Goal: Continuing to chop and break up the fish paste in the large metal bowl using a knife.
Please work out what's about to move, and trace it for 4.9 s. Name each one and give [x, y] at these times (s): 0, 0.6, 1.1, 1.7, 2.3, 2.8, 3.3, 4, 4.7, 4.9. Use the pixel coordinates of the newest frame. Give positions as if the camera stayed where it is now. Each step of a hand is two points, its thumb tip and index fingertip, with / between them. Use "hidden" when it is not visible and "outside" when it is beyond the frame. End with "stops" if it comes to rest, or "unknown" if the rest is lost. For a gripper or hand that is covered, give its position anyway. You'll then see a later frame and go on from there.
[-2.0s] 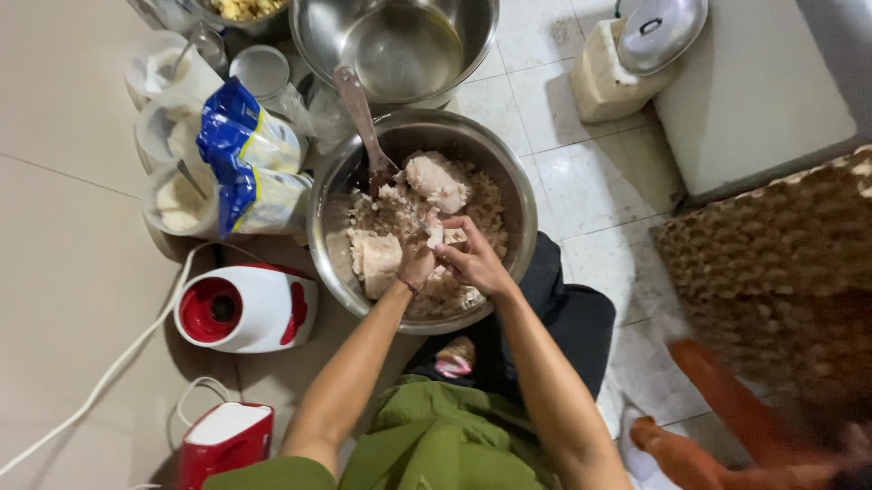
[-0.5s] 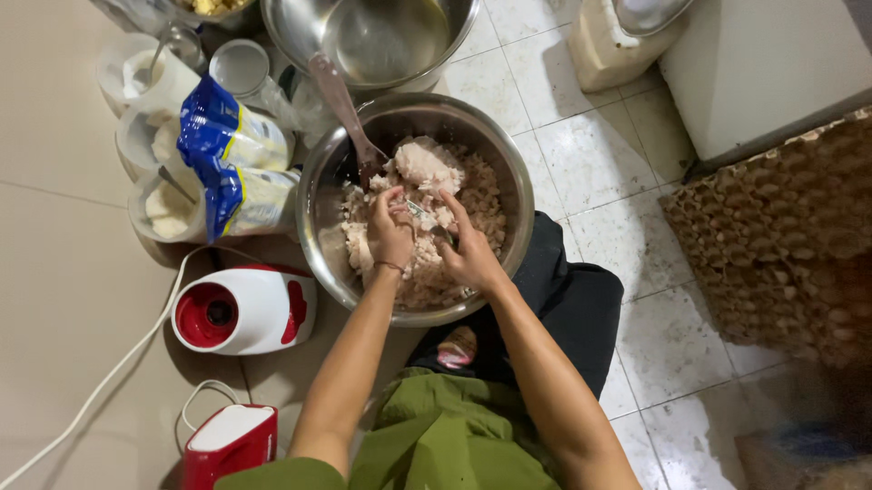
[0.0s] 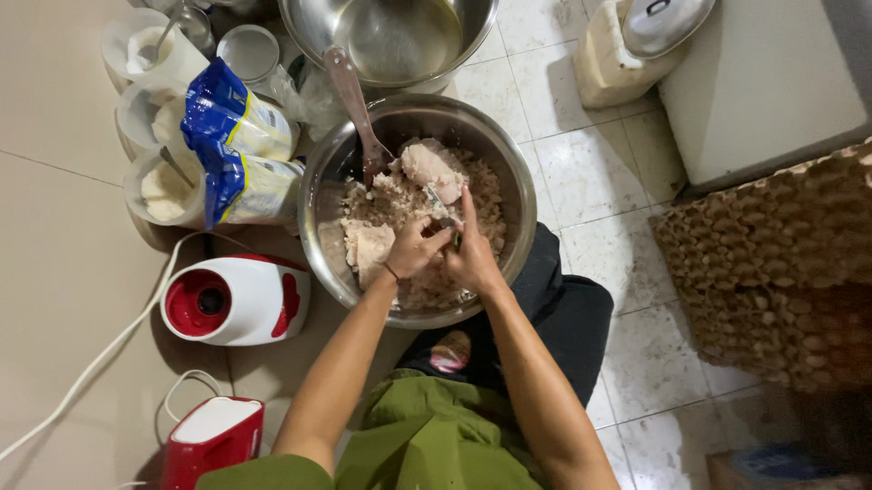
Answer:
small knife with green handle: [448, 225] [435, 229] [445, 210] [444, 218] [444, 215] [453, 205] [431, 230] [429, 222] [430, 215] [434, 214]
block of pale pink fish paste: [369, 252] [369, 252] [369, 252] [369, 252] [377, 250] [406, 229] [388, 214] [395, 201] [397, 202] [407, 206]
left hand: [454, 227]/[454, 228] [421, 195]/[420, 205] [459, 235]/[447, 214] [410, 226]/[408, 216] [413, 269]/[375, 225] [407, 208]/[416, 197] [376, 176]/[384, 199] [379, 179]/[391, 177] [384, 173]/[396, 171] [392, 178]/[410, 176]
right hand: [443, 251]/[460, 185] [436, 254]/[449, 193] [439, 248]/[463, 176] [441, 244]/[443, 202] [445, 236]/[449, 203] [455, 228]/[457, 202] [442, 235]/[428, 230] [443, 232]/[431, 242] stops

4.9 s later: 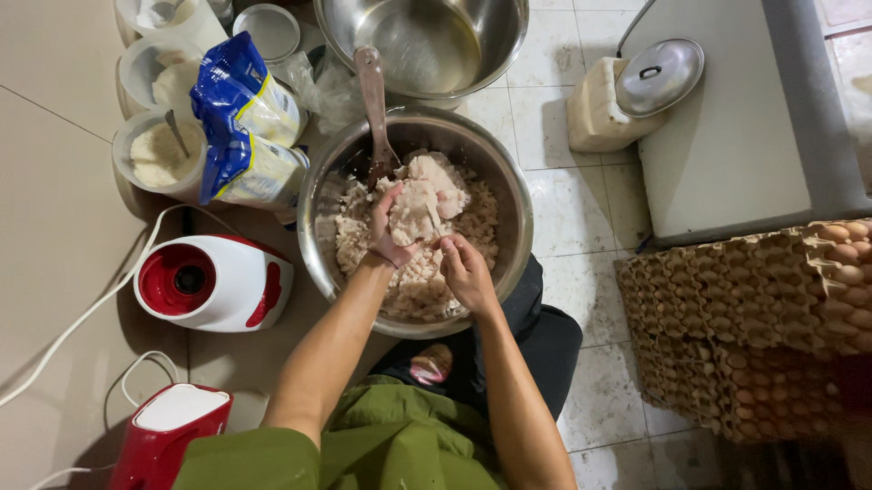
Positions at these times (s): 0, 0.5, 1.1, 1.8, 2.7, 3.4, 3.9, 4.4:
small knife with green handle: [437, 226] [446, 229] [449, 226] [431, 228] [438, 227] [442, 226] [447, 228] [463, 213]
block of pale pink fish paste: [414, 214] [422, 228] [424, 236] [400, 211] [414, 217] [419, 239] [420, 248] [389, 215]
left hand: [400, 184]/[417, 185] [415, 190]/[439, 188] [425, 188]/[441, 202] [387, 185]/[396, 179] [399, 188]/[410, 180] [409, 210]/[425, 197] [422, 216]/[446, 205] [377, 189]/[381, 179]
right hand: [447, 241]/[433, 248] [455, 235]/[441, 241] [464, 233]/[446, 237] [444, 245]/[428, 252] [448, 241]/[432, 248] [451, 237]/[435, 242] [455, 235]/[436, 236] [464, 225]/[463, 223]

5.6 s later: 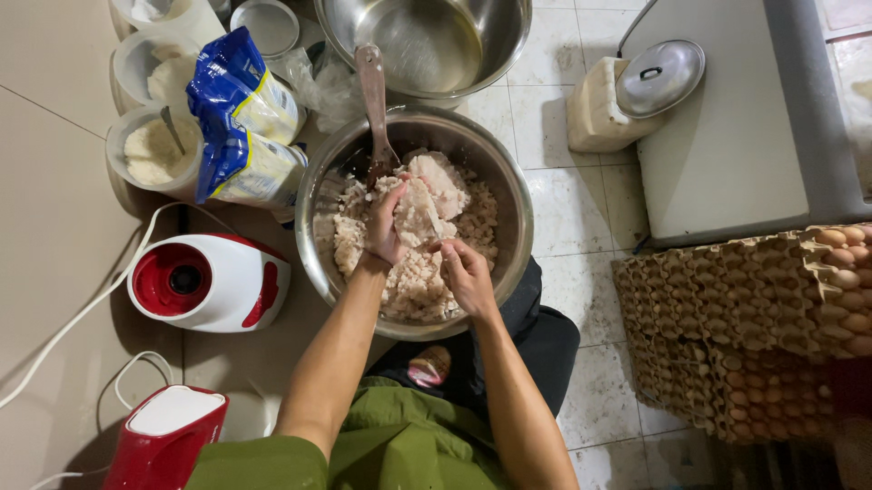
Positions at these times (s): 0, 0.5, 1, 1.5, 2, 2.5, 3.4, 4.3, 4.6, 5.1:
small knife with green handle: [437, 227] [442, 229] [444, 230] [445, 225] [448, 230] [460, 235] [450, 226] [436, 235] [450, 237] [439, 238]
block of pale pink fish paste: [416, 215] [424, 225] [424, 233] [426, 245] [423, 257] [415, 262] [419, 280] stops
left hand: [399, 189]/[406, 183] [412, 190]/[420, 180] [420, 200]/[430, 187] [430, 210]/[444, 194] [436, 219]/[448, 201] [440, 239]/[431, 215] [439, 251]/[442, 216] [379, 175]/[384, 143] [459, 213]/[411, 153] [462, 241]/[427, 169]
right hand: [448, 244]/[431, 248] [452, 244]/[438, 255] [450, 240]/[437, 255] [457, 239]/[437, 239] [455, 238]/[435, 241] [457, 239]/[453, 235] [446, 242]/[451, 222] [437, 245]/[446, 226] [447, 242]/[455, 220] [433, 257]/[437, 241]

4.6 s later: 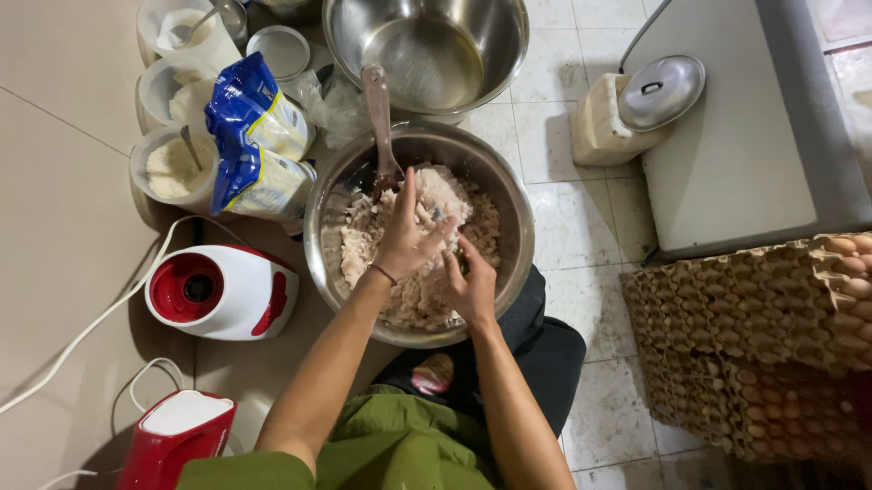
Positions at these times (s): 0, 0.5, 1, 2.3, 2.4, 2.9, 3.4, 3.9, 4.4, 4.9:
small knife with green handle: [450, 245] [439, 246] [440, 241] [439, 235] [441, 237] [445, 244] [454, 244] [476, 211] [474, 214] [482, 213]
block of pale pink fish paste: [417, 286] [417, 286] [417, 286] [417, 286] [417, 286] [417, 286] [417, 286] [409, 264] [387, 230] [365, 229]
left hand: [456, 220]/[410, 164] [459, 247]/[425, 179] [460, 240]/[422, 194] [445, 231]/[439, 241] [442, 229]/[437, 241] [438, 212]/[433, 225] [428, 188]/[425, 193] [464, 259]/[415, 211] [410, 256]/[376, 199] [433, 244]/[422, 227]
right hand: [447, 250]/[455, 229] [433, 264]/[437, 249] [446, 263]/[439, 249] [441, 268]/[467, 220] [442, 268]/[467, 220] [442, 267]/[462, 225] [446, 269]/[460, 237] [475, 241]/[485, 206] [473, 244]/[484, 212] [482, 231]/[489, 209]

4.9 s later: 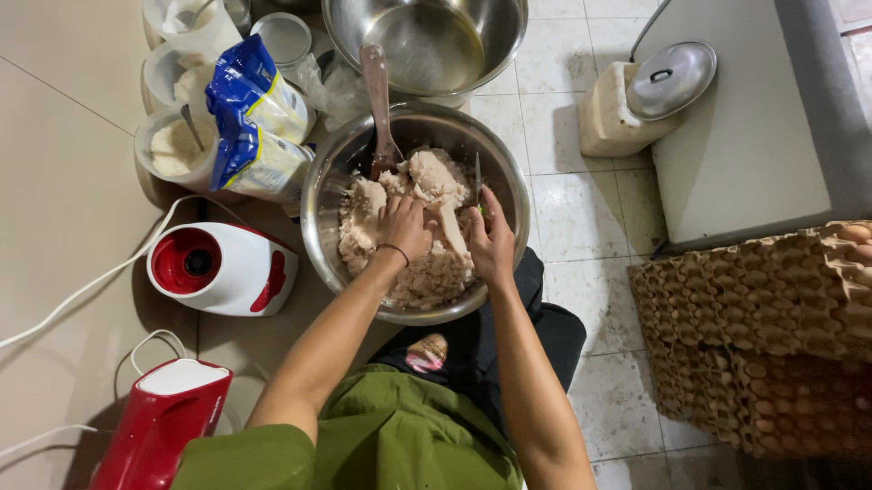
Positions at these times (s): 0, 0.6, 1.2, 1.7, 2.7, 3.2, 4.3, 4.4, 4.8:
small knife with green handle: [478, 191] [480, 195] [469, 238] [434, 225] [437, 217] [448, 215] [429, 219] [432, 215] [449, 215]
left hand: [433, 225]/[422, 210] [430, 223]/[419, 241] [421, 200]/[429, 215] [432, 204]/[432, 202] [438, 215]/[437, 220] [422, 208]/[428, 213] [433, 213]/[437, 223] [430, 216]/[431, 234] [429, 222]/[424, 220]
right hand: [478, 209]/[485, 188] [473, 216]/[486, 196] [462, 213]/[454, 196] [438, 233]/[444, 199] [439, 228]/[439, 207] [451, 220]/[458, 214] [435, 233]/[436, 214] [440, 228]/[440, 213] [446, 223]/[459, 203]

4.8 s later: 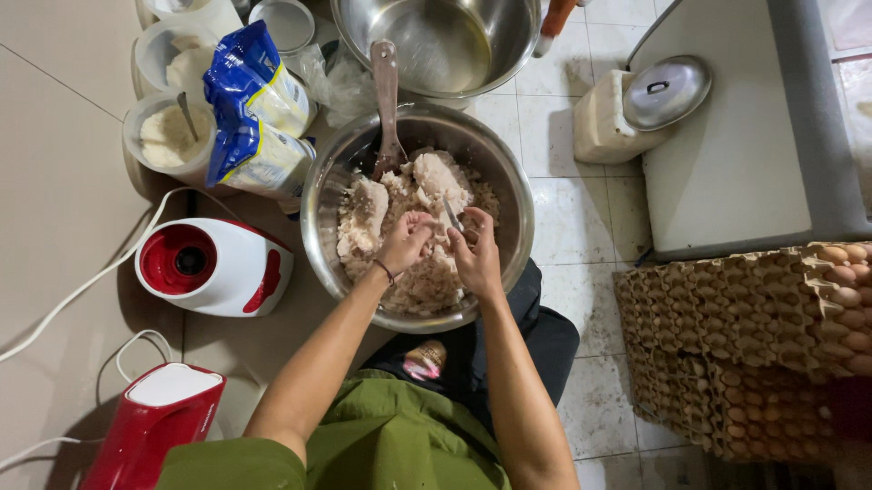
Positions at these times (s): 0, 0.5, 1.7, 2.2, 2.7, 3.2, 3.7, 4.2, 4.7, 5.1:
small knife with green handle: [455, 222] [437, 237] [436, 233] [441, 236] [442, 226] [437, 221] [436, 224] [438, 232] [471, 259] [474, 256]
left hand: [433, 226]/[427, 223] [428, 223]/[445, 224] [429, 236]/[435, 245] [427, 218]/[437, 212] [427, 228]/[433, 221] [434, 233]/[439, 224] [433, 235]/[438, 235] [427, 238]/[436, 238] [430, 218]/[431, 214] [455, 234]/[449, 226]
right hand: [453, 230]/[466, 209] [436, 246]/[440, 211] [439, 243]/[436, 225] [441, 241]/[448, 209] [443, 236]/[446, 224] [443, 237]/[446, 225] [439, 238]/[443, 225] [439, 241]/[443, 226] [475, 225]/[489, 211] [474, 223]/[502, 204]

